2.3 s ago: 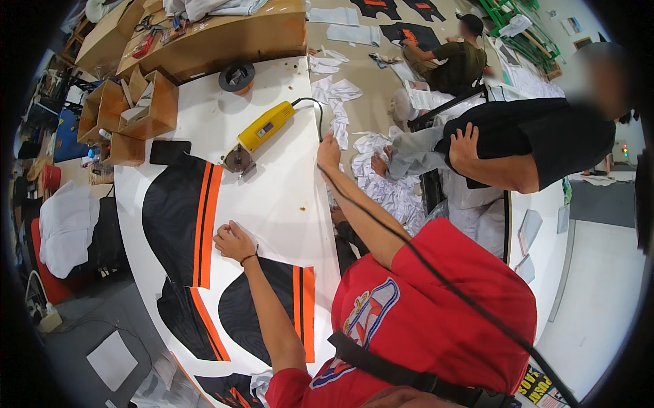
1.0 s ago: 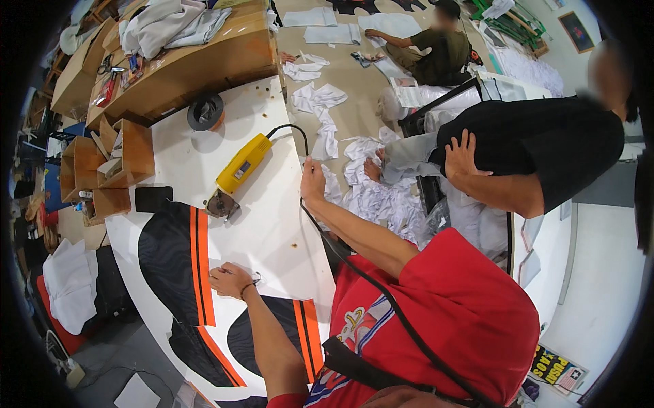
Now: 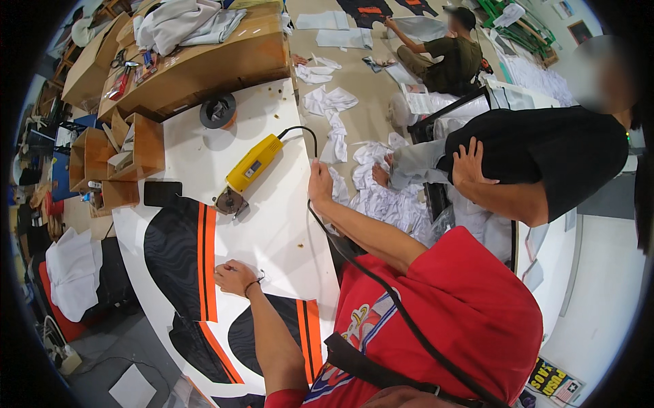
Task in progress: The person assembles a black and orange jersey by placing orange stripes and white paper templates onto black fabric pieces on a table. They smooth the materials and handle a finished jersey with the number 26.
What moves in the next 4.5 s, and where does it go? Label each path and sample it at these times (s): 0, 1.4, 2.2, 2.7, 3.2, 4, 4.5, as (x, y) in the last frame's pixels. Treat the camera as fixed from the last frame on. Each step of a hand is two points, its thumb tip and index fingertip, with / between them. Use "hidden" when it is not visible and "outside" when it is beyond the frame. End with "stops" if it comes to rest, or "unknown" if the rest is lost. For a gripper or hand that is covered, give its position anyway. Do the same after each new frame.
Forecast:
right hand: (316, 160)/(312, 172) (315, 159)/(313, 173) (313, 159)/(312, 171) (305, 164)/(310, 172) (303, 164)/(310, 172) (306, 161)/(311, 171) (308, 161)/(312, 169)

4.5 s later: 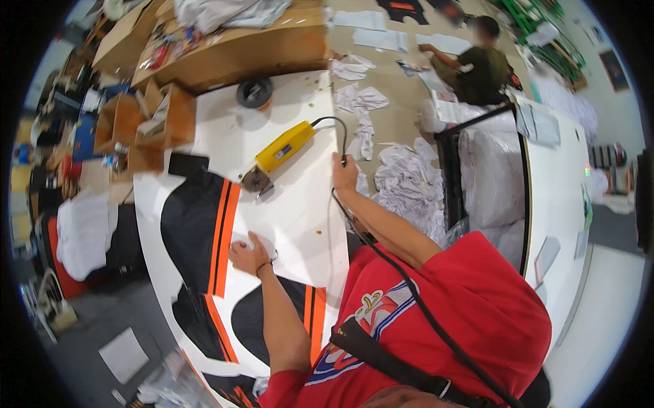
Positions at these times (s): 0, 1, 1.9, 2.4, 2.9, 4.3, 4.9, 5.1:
black sleeve panel with orange stripes: (286, 315) (286, 315) (278, 322) stops
left hand: (251, 233)/(245, 245) (256, 319)/(254, 316) (310, 342)/(307, 342) (312, 344)/(308, 344) (320, 341)/(312, 343) (281, 290)/(268, 288) (283, 287)/(258, 290) (281, 288)/(256, 292)
right hand: (335, 153)/(338, 162) (332, 138)/(334, 139) (315, 278)/(320, 267) (301, 281)/(309, 275) (304, 276)/(311, 267) (300, 216)/(308, 215) stops

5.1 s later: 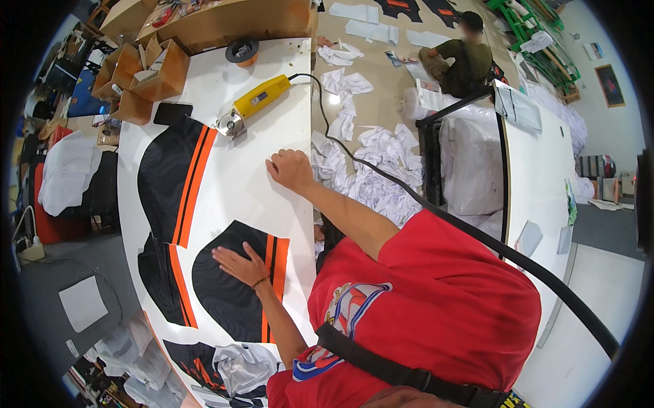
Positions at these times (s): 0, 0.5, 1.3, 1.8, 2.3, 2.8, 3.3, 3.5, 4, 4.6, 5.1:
black sleeve panel with orange stripes: (239, 286) (239, 286) (239, 286) (239, 286) (239, 286) (240, 290) (240, 287) (240, 288) (236, 304) (240, 313) (259, 287)
right hand: (271, 164)/(278, 165) (270, 163)/(278, 165) (272, 160)/(282, 161) (274, 157)/(286, 156) (284, 202)/(288, 195) (288, 237)/(290, 231) (287, 229)/(289, 225) (284, 229)/(286, 225) (272, 276)/(273, 271) (282, 244)/(284, 237) (237, 216)/(238, 214)

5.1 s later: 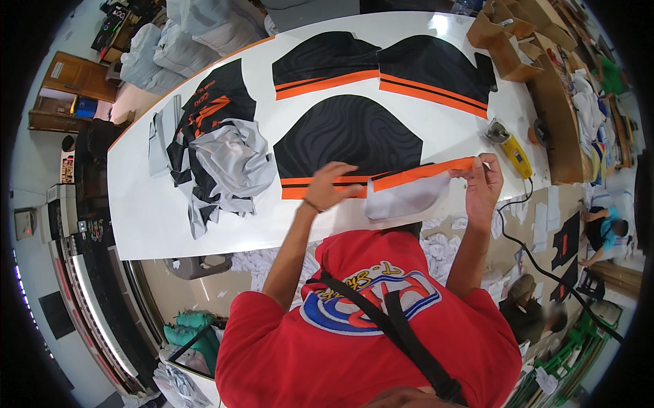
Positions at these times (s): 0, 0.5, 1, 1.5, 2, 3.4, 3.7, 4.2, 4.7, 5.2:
black sleeve panel with orange stripes: (417, 184) (439, 179) (440, 181) (409, 134) (409, 156) (365, 152) (363, 151) (387, 150) (406, 153) (380, 148)
left hand: (359, 190)/(354, 168) (399, 202)/(400, 184) (394, 173)/(397, 160) (339, 151)/(347, 140) (334, 187)/(339, 179) (352, 170)/(346, 183) (343, 167)/(335, 180) (355, 182)/(354, 168) (354, 185)/(349, 170) (352, 162)/(357, 170)
right hand: (477, 161)/(476, 161) (500, 192)/(498, 190) (504, 177)/(504, 174) (510, 172)/(510, 173) (453, 196)/(459, 187) (365, 192)/(369, 184) (380, 178)/(386, 165) (447, 151)/(444, 147) (468, 180)/(462, 172) (355, 185)/(355, 162)

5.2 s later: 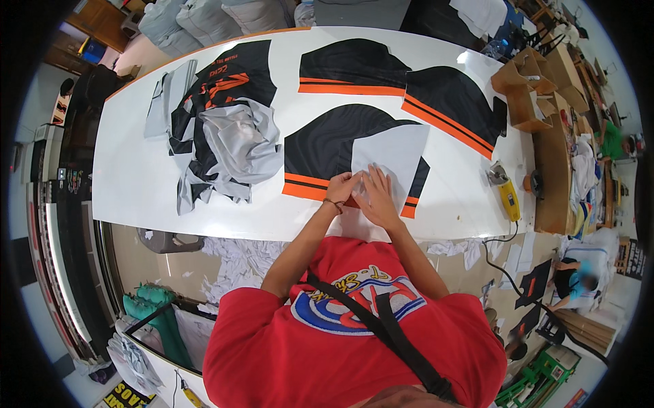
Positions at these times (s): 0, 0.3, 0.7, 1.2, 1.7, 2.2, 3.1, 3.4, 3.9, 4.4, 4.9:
black sleeve panel with orange stripes: (388, 163) (381, 166) (375, 168) (376, 168) (444, 191) (454, 189) stops
black sleeve panel with orange stripes: (332, 149) (332, 149) (332, 149) (332, 149) (332, 149) (345, 164) (347, 168) (344, 167) (348, 163) (341, 166) (346, 168)
left hand: (359, 171)/(360, 180) (350, 182)/(343, 185) (340, 184)/(335, 186) (298, 170)/(280, 166) (287, 179)/(280, 182) (387, 212)/(383, 201) (336, 201)/(322, 180) (326, 196)/(318, 192) (328, 174)/(323, 169) (311, 179)/(309, 176) (309, 181)/(298, 174)
right hand: (358, 194)/(363, 172) (396, 190)/(406, 178) (400, 193)/(410, 187) (400, 194)/(406, 197) (472, 200)/(476, 202) (413, 167)/(420, 167) (330, 143)/(334, 132) (327, 141)/(329, 135) (388, 151)/(389, 149) (385, 154)/(387, 152) (378, 158)/(383, 157)

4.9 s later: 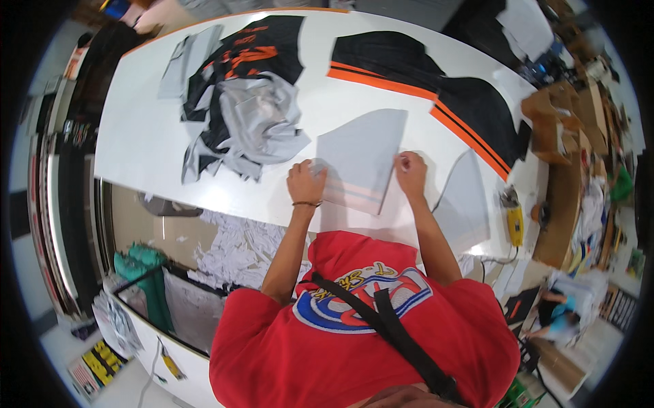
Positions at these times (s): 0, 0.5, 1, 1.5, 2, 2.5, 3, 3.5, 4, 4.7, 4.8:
black sleeve panel with orange stripes: (464, 204) (464, 204) (451, 204) (451, 211) (449, 210) (413, 184) (366, 143) (358, 157) stops
left hand: (322, 170)/(311, 162) (334, 174)/(328, 164) (413, 226)/(404, 220) (422, 218)/(413, 213) (423, 220)/(416, 215) (382, 121)/(372, 115) (324, 136)/(320, 131) (321, 169)/(320, 162) (316, 177)/(311, 169) (345, 97)/(340, 78) (350, 100)/(346, 77)
right hand: (396, 158)/(401, 158) (463, 192)/(466, 188) (462, 239)/(465, 242) (460, 245)/(463, 248) (461, 248)/(459, 252) (466, 183)/(458, 184) (388, 177)/(385, 180) (377, 202)/(381, 203) (383, 181)/(389, 183) (429, 128)/(430, 128) (429, 121)/(429, 119)

